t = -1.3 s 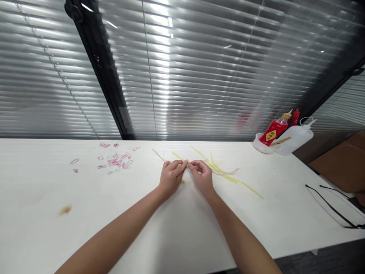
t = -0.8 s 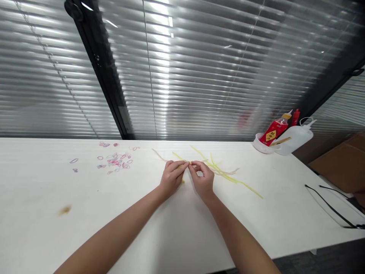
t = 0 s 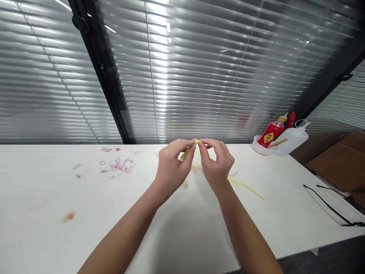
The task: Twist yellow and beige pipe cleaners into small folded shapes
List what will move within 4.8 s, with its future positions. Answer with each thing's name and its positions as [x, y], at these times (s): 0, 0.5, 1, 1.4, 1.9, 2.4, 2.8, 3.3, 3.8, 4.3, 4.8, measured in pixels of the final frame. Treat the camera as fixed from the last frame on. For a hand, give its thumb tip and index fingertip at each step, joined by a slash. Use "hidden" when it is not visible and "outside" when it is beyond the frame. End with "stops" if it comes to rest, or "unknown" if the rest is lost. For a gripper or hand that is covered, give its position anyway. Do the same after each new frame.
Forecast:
folded yellow pipe cleaner: [192, 147] [191, 145] [197, 154] [196, 153] [188, 148] [186, 148] [180, 157] [181, 154] [180, 153] [166, 150] [170, 155]
folded yellow pipe cleaner: [185, 183] [185, 183] [185, 183] [185, 183] [185, 183] [185, 183] [185, 183] [185, 183] [185, 183] [177, 175] [187, 158]
left hand: [195, 151]/[200, 146] [185, 156]/[193, 147] [185, 163]/[199, 154] [188, 163]/[200, 156] [185, 158]/[191, 152] [182, 158]/[190, 152] [184, 150]/[186, 140] [187, 148]/[180, 141] [186, 150]/[184, 145] [165, 144]/[169, 141] [165, 142]/[171, 144]
right hand: [203, 146]/[201, 144] [198, 146]/[197, 144] [203, 151]/[204, 153] [199, 153]/[200, 155] [195, 154]/[191, 152] [191, 154]/[187, 151] [201, 139]/[194, 139] [188, 143]/[186, 149] [184, 146]/[183, 151] [183, 181]/[179, 178] [189, 160]/[188, 155]

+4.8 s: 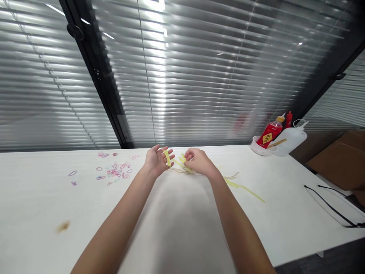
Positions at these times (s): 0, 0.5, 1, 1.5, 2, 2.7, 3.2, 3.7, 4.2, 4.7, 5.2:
folded yellow pipe cleaner: [168, 158] [173, 154] [177, 152] [177, 152] [171, 155] [165, 156] [165, 154] [161, 144] [169, 153] [167, 154] [159, 166]
folded yellow pipe cleaner: [184, 161] [176, 156] [179, 153] [182, 144] [178, 149] [175, 150] [177, 146] [174, 148] [175, 141] [169, 152] [162, 167]
left hand: [162, 146]/[168, 147] [174, 150]/[177, 147] [180, 148]/[179, 145] [178, 149]/[178, 145] [176, 142]/[178, 144] [171, 139]/[173, 144] [172, 140]/[176, 138] [174, 142]/[173, 142] [171, 142]/[176, 137] [160, 145]/[166, 145] [162, 164]/[160, 158]
right hand: [187, 163]/[186, 158] [177, 159]/[174, 159] [178, 150]/[180, 146] [183, 146]/[185, 142] [179, 148]/[180, 148] [179, 155]/[176, 154] [184, 150]/[180, 155] [181, 154]/[183, 163] [182, 147]/[180, 146] [179, 152]/[181, 153] [187, 171]/[187, 172]

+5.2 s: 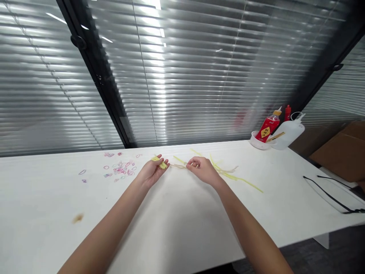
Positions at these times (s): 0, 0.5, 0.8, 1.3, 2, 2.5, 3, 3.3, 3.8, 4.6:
folded yellow pipe cleaner: [160, 163] [168, 175] [169, 175] [168, 184] [171, 189] [170, 189] [170, 185] [165, 180] [169, 184] [171, 189]
folded yellow pipe cleaner: [163, 164] [171, 176] [173, 175] [175, 174] [174, 176] [174, 175] [174, 170] [168, 179] [173, 173] [173, 178]
left hand: [164, 161]/[161, 156] [170, 169]/[168, 168] [169, 171]/[170, 170] [173, 170]/[173, 172] [176, 174]/[175, 174] [174, 172]/[173, 175] [166, 167]/[169, 171] [161, 169]/[163, 167] [168, 169]/[172, 166] [168, 171]/[172, 173]
right hand: [187, 166]/[187, 167] [175, 180]/[172, 177] [177, 175]/[177, 178] [180, 172]/[177, 176] [179, 177]/[177, 179] [178, 177]/[175, 176] [178, 175]/[177, 177] [173, 183]/[172, 184] [176, 177]/[175, 181] [176, 183]/[174, 187]

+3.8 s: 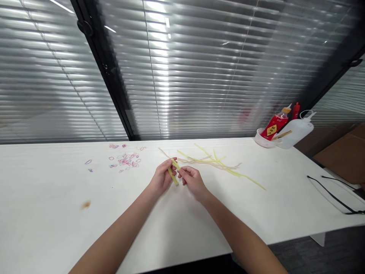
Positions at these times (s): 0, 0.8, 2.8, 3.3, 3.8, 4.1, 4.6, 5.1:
beige pipe cleaner: [216, 164] [216, 164] [216, 164] [216, 162] [211, 158] [202, 158] [189, 160] [192, 158]
right hand: [180, 170]/[179, 173] [180, 175]/[178, 179] [183, 171]/[181, 169] [209, 165]/[206, 164] [210, 160]/[209, 159] [204, 162]/[201, 161] [206, 162]/[208, 162] [218, 158]/[216, 156]

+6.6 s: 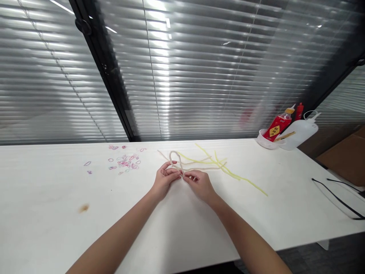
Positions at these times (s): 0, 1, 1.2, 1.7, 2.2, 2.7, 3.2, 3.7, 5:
beige pipe cleaner: [175, 153] [160, 161] [160, 162] [167, 165] [175, 169] [178, 170] [184, 170] [184, 169] [180, 173]
left hand: [180, 174]/[176, 163] [177, 168]/[176, 167] [177, 169]/[176, 168] [177, 170]/[176, 167] [178, 170]/[178, 170] [180, 173]/[183, 173] [177, 170]/[179, 170] [180, 172]/[183, 172] [177, 171]/[175, 173]
right hand: [185, 177]/[182, 176] [186, 177]/[184, 170] [186, 176]/[185, 171] [190, 172]/[188, 172] [193, 168]/[193, 170] [185, 172]/[182, 172] [190, 168]/[187, 170] [187, 172]/[183, 172] [185, 173]/[182, 170]

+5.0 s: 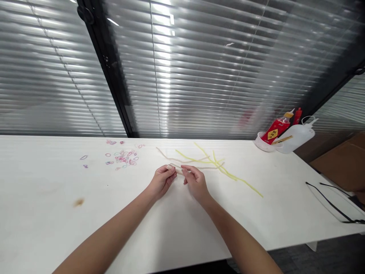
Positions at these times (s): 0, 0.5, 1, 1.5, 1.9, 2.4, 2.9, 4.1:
beige pipe cleaner: [179, 170] [178, 171] [179, 169] [176, 170] [176, 171] [172, 179] [170, 178] [179, 169]
left hand: [175, 169]/[173, 170] [175, 168]/[174, 169] [174, 165]/[177, 164] [172, 165]/[176, 165] [173, 165]/[176, 164] [166, 163]/[173, 160] [164, 162]/[172, 161] [181, 172]/[181, 177]
right hand: [183, 171]/[180, 168] [183, 172]/[180, 175] [185, 172]/[182, 173] [182, 175]/[179, 175] [181, 176]/[178, 174] [195, 168]/[193, 161] [176, 181]/[180, 176] [184, 170]/[181, 167]

